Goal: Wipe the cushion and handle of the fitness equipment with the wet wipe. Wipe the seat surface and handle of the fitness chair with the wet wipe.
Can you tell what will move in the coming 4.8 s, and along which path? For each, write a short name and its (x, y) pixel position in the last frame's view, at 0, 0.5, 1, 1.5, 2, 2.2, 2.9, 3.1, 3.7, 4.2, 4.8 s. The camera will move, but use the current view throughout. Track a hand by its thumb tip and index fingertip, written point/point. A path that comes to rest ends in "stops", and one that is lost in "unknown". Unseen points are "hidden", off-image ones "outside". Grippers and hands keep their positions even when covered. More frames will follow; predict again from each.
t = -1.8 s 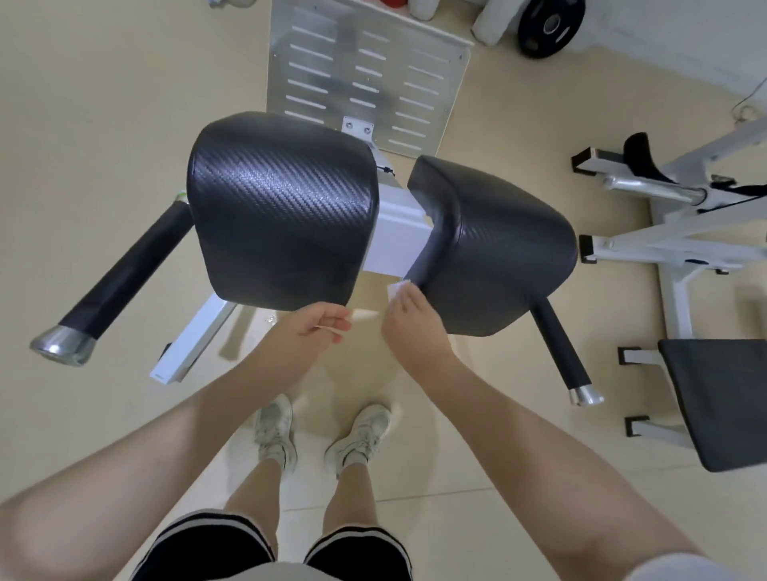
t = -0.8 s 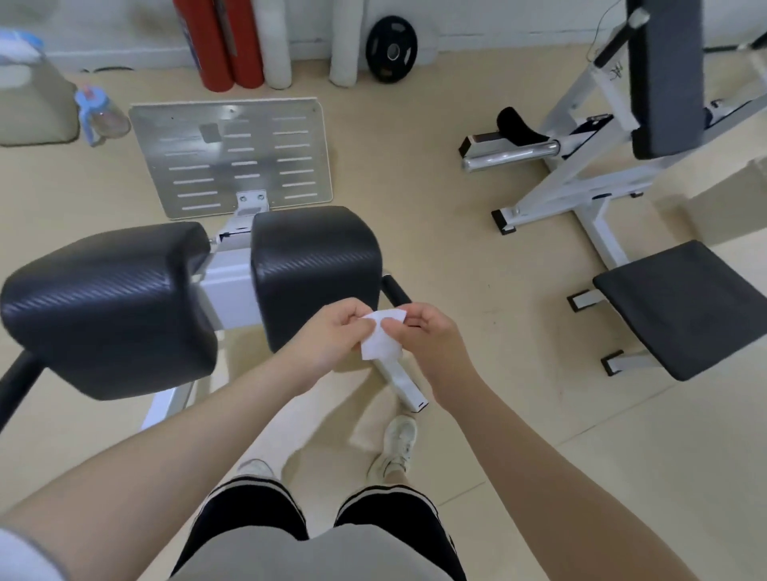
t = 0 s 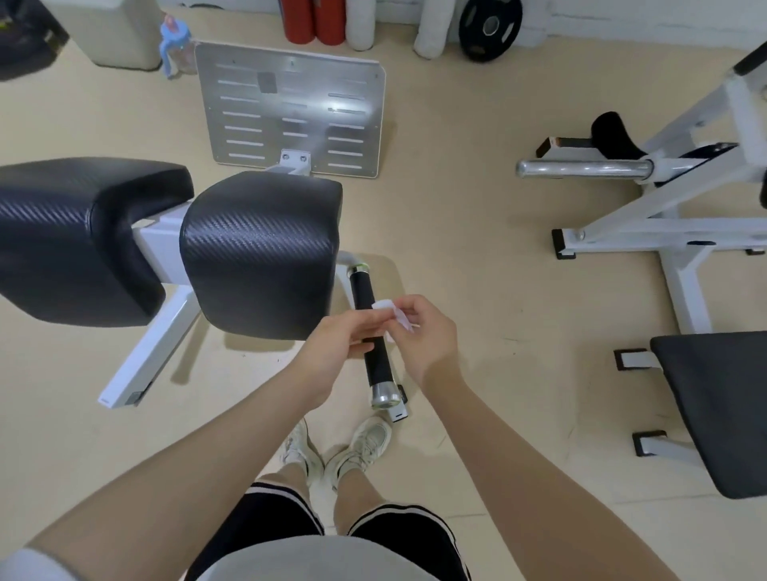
white wet wipe: (394, 314) (360, 277) (387, 372) (380, 301) (363, 287) (369, 288) (387, 291) (381, 304) (433, 410) (524, 566) outside
left hand: (385, 312)/(401, 314) (358, 354)/(369, 326) (359, 352)/(370, 323) (371, 356)/(371, 325) (360, 355)/(368, 326) (328, 359)/(342, 337) (379, 358)/(362, 319) (377, 355)/(360, 316) (384, 383)/(392, 368) (508, 555)/(508, 551) outside
right hand: (384, 314)/(381, 309) (368, 278)/(362, 281) (399, 357)/(382, 366) (379, 297)/(375, 296) (374, 280)/(358, 282) (353, 274)/(348, 276) (392, 291)/(387, 284) (370, 310)/(361, 313) (441, 410)/(439, 395) (545, 547)/(532, 528) outside

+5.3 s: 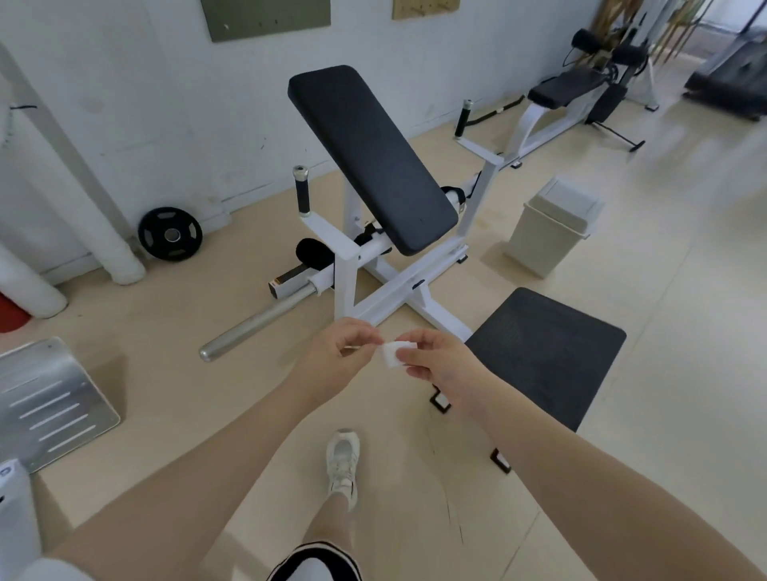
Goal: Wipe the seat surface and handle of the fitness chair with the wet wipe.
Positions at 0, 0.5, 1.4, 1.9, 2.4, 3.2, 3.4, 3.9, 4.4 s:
white wet wipe: (397, 353) (425, 170) (435, 96) (375, 90) (329, 79) (323, 116) (315, 108) (327, 126) (302, 82)
left hand: (374, 346)/(386, 345) (427, 172)/(427, 167) (431, 96)/(430, 96) (372, 90)/(369, 93) (339, 119)/(309, 101) (337, 127)/(310, 104) stops
right hand: (396, 353)/(396, 345) (430, 167)/(426, 165) (445, 89)/(435, 93) (378, 88)/(373, 90) (333, 76)/(328, 78) (337, 120)/(324, 118) (330, 111)/(316, 109) (351, 126)/(330, 126) (315, 79)/(298, 75)

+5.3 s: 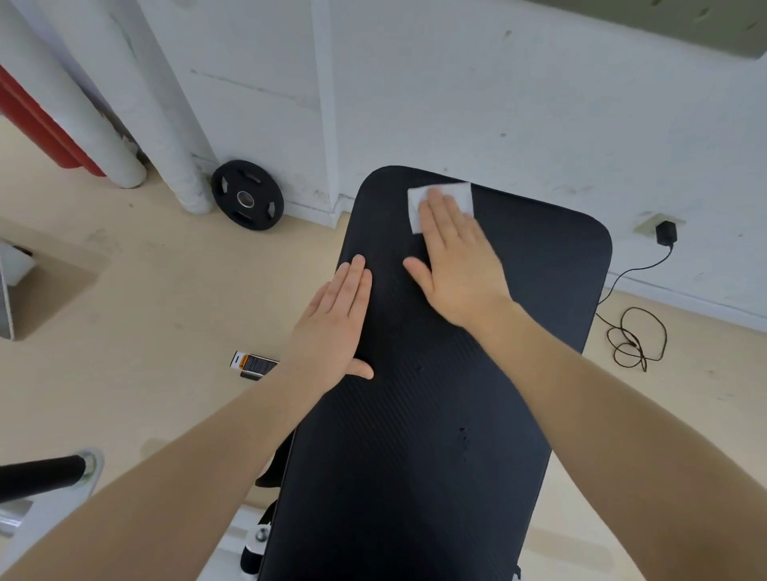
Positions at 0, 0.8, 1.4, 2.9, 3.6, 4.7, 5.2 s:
white wet wipe: (440, 206) (452, 235) (472, 288) (512, 366) (542, 359) (540, 360) (465, 461)
left hand: (380, 365)/(364, 260) (380, 367)/(365, 262) (378, 367)/(365, 263) (431, 384)/(416, 282) (488, 382)/(400, 314) (483, 380)/(397, 313) (410, 418)/(352, 341)
right hand: (406, 255)/(427, 199) (414, 275)/(433, 218) (431, 336)/(458, 277) (483, 420)/(496, 359) (524, 414)/(527, 353) (523, 407)/(527, 353) (436, 518)/(450, 453)

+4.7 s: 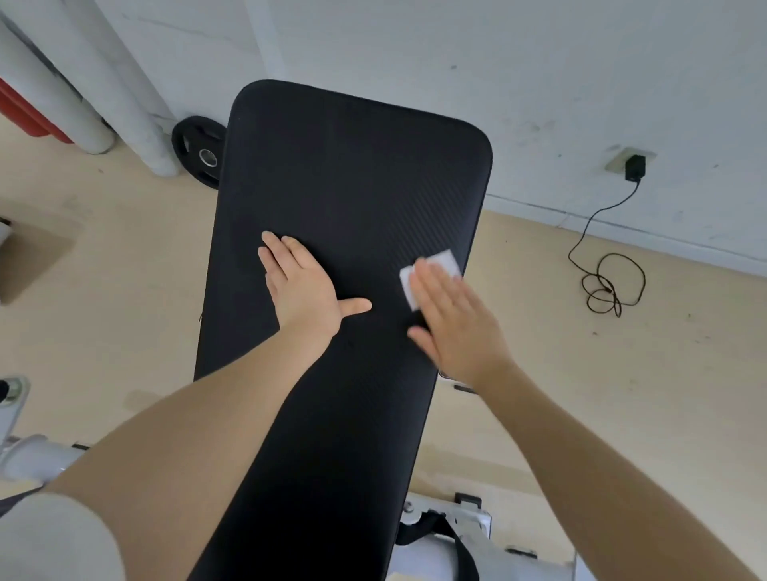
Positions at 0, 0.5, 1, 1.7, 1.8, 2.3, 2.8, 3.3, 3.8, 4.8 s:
white wet wipe: (429, 278) (360, 377) (370, 232) (311, 237) (307, 226) (249, 316) (225, 241) (237, 320) (249, 380) (316, 372)
left hand: (372, 298)/(280, 234) (297, 335)/(232, 261) (273, 337)/(219, 263) (247, 307)/(220, 261) (226, 302)/(221, 262) (187, 293)/(214, 266) (155, 274)/(202, 273) (164, 322)/(202, 313) (186, 330)/(211, 309) (248, 389)/(213, 319)
right hand: (411, 323)/(419, 273) (328, 428)/(348, 371) (329, 268)/(360, 218) (282, 284)/(303, 228) (277, 268)/(299, 214) (220, 359)/(242, 310) (191, 283)/(213, 234) (203, 355)/(236, 312) (211, 420)/(245, 375) (286, 414)/(314, 368)

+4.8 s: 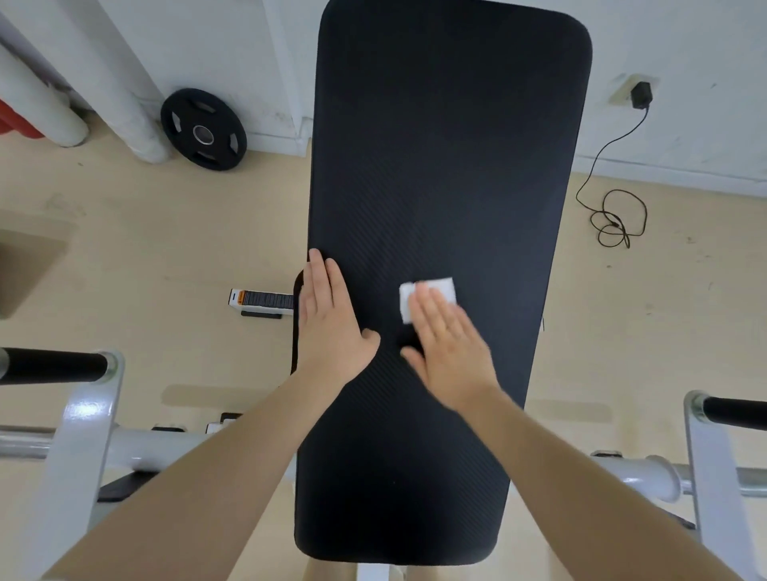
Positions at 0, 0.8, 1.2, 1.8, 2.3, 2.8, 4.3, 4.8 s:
white wet wipe: (427, 300) (458, 328) (525, 230) (536, 236) (495, 359) (524, 290) (358, 309) (315, 416)
left hand: (367, 323)/(325, 254) (413, 333)/(345, 263) (428, 341)/(394, 278) (471, 352)/(398, 295) (470, 351)/(400, 295) (459, 364)/(389, 309) (305, 401)/(307, 356) (296, 416)/(307, 419)
right hand: (406, 343)/(420, 298) (443, 370)/(448, 326) (496, 273)/(512, 225) (518, 280)/(523, 235) (498, 405)/(485, 361) (509, 332)/(511, 290) (352, 359)/(350, 309) (308, 474)/(307, 422)

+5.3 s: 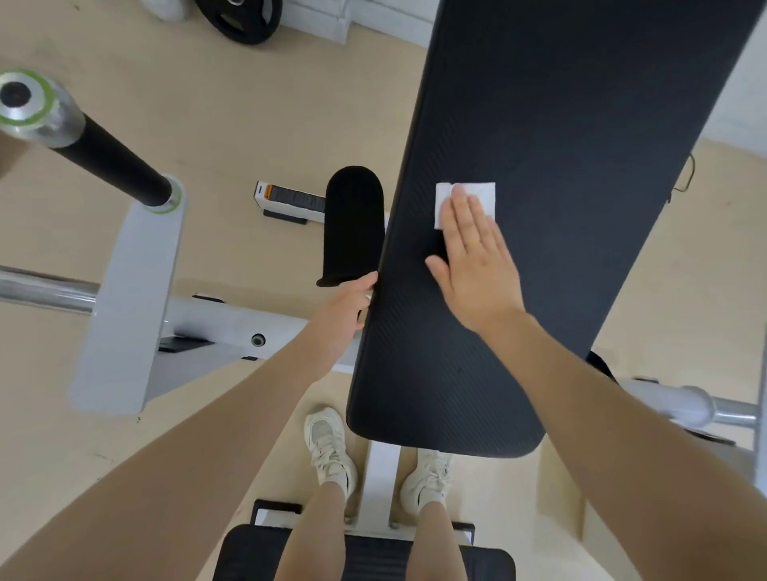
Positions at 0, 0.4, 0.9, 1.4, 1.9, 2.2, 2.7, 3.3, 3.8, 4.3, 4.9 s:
white wet wipe: (465, 205) (424, 332) (487, 288) (549, 248) (519, 366) (603, 247) (563, 346) (543, 377) (550, 324) (466, 407) (413, 394)
left hand: (366, 303)/(384, 277) (371, 322)/(379, 274) (421, 354)/(391, 284) (437, 354)/(406, 288) (448, 351)/(415, 289) (512, 346)/(433, 298) (515, 340)/(435, 299) (510, 339)/(430, 299) (491, 354)/(428, 306) (436, 398)/(384, 346) (367, 376)/(358, 339)
right hand: (429, 254)/(449, 203) (412, 377)/(415, 330) (462, 331)/(479, 287) (516, 290)/(535, 247) (502, 405)/(509, 362) (574, 285)/(589, 243) (551, 389)/(553, 343) (540, 422)/(537, 378) (535, 364)/(540, 323) (466, 454)/(460, 405) (409, 450)/(404, 396)

